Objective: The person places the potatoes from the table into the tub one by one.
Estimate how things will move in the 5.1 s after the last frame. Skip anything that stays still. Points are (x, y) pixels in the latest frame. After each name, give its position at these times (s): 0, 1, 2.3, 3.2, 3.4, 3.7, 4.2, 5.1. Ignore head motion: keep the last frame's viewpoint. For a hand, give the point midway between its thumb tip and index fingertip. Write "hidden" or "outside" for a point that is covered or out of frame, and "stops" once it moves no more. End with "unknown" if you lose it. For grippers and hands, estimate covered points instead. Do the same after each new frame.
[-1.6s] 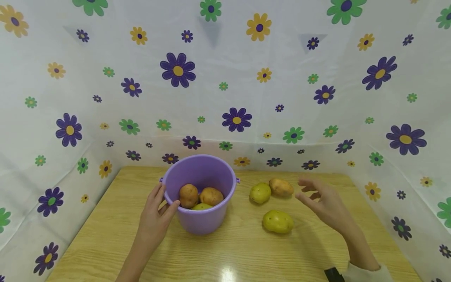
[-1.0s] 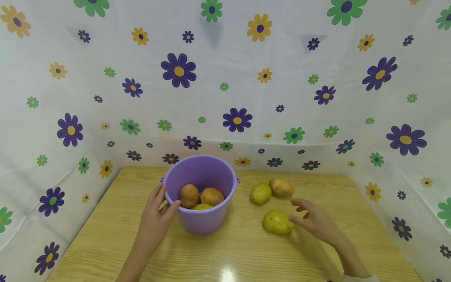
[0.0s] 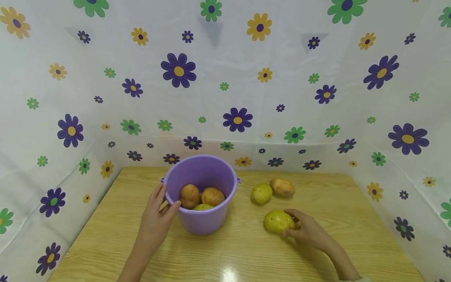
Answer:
large yellow-green potato: (279, 222) (280, 219) (288, 184) (254, 173) (240, 174) (220, 177) (197, 190) (192, 206)
right hand: (282, 220) (282, 218) (290, 184) (258, 174) (245, 176) (226, 178) (209, 179) (224, 176)

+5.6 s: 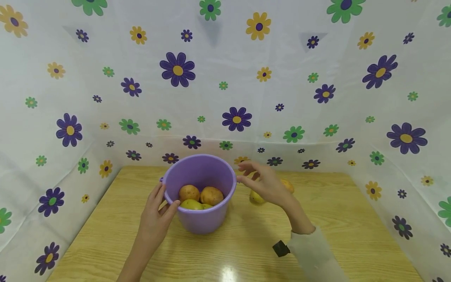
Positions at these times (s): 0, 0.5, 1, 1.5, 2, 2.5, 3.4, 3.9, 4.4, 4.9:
oblong brown potato: (287, 186) (287, 186) (287, 186) (287, 186) (287, 186) (287, 186) (281, 186) (281, 185) (286, 181) (288, 174)
right hand: (238, 172) (258, 173) (284, 173) (298, 176) (298, 179) (292, 184) (284, 185) (284, 185) (287, 182) (290, 174)

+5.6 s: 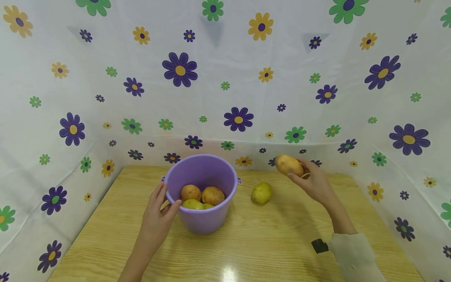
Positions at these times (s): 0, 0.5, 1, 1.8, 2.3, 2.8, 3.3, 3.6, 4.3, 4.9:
oblong brown potato: (290, 166) (283, 157) (264, 154) (223, 160) (209, 169) (218, 189) (207, 192) stops
right hand: (290, 166) (284, 158) (265, 155) (225, 162) (213, 163) (221, 164) (237, 164) (248, 165) (269, 167) (272, 176)

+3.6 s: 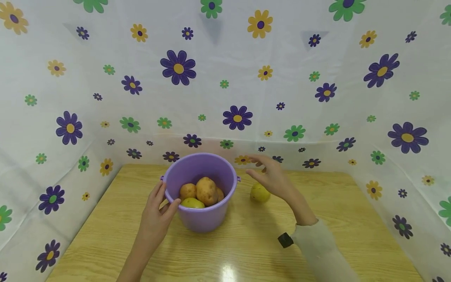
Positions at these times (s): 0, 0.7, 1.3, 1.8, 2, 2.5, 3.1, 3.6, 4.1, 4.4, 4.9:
small yellow-green potato: (260, 193) (260, 193) (260, 193) (260, 193) (260, 193) (262, 191) (261, 191) (260, 189) (259, 188) (263, 185) (269, 177)
right hand: (247, 164) (268, 166) (272, 175) (270, 183) (268, 185) (266, 187) (264, 189) (262, 188) (260, 187) (262, 186) (268, 178)

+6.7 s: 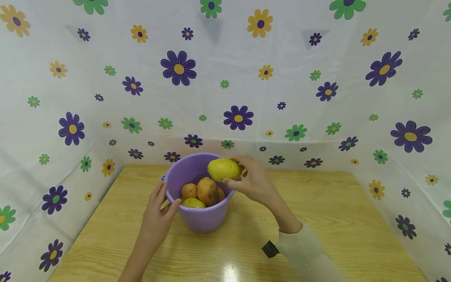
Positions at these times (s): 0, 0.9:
small yellow-green potato: (224, 170) (204, 173)
right hand: (227, 170) (213, 170)

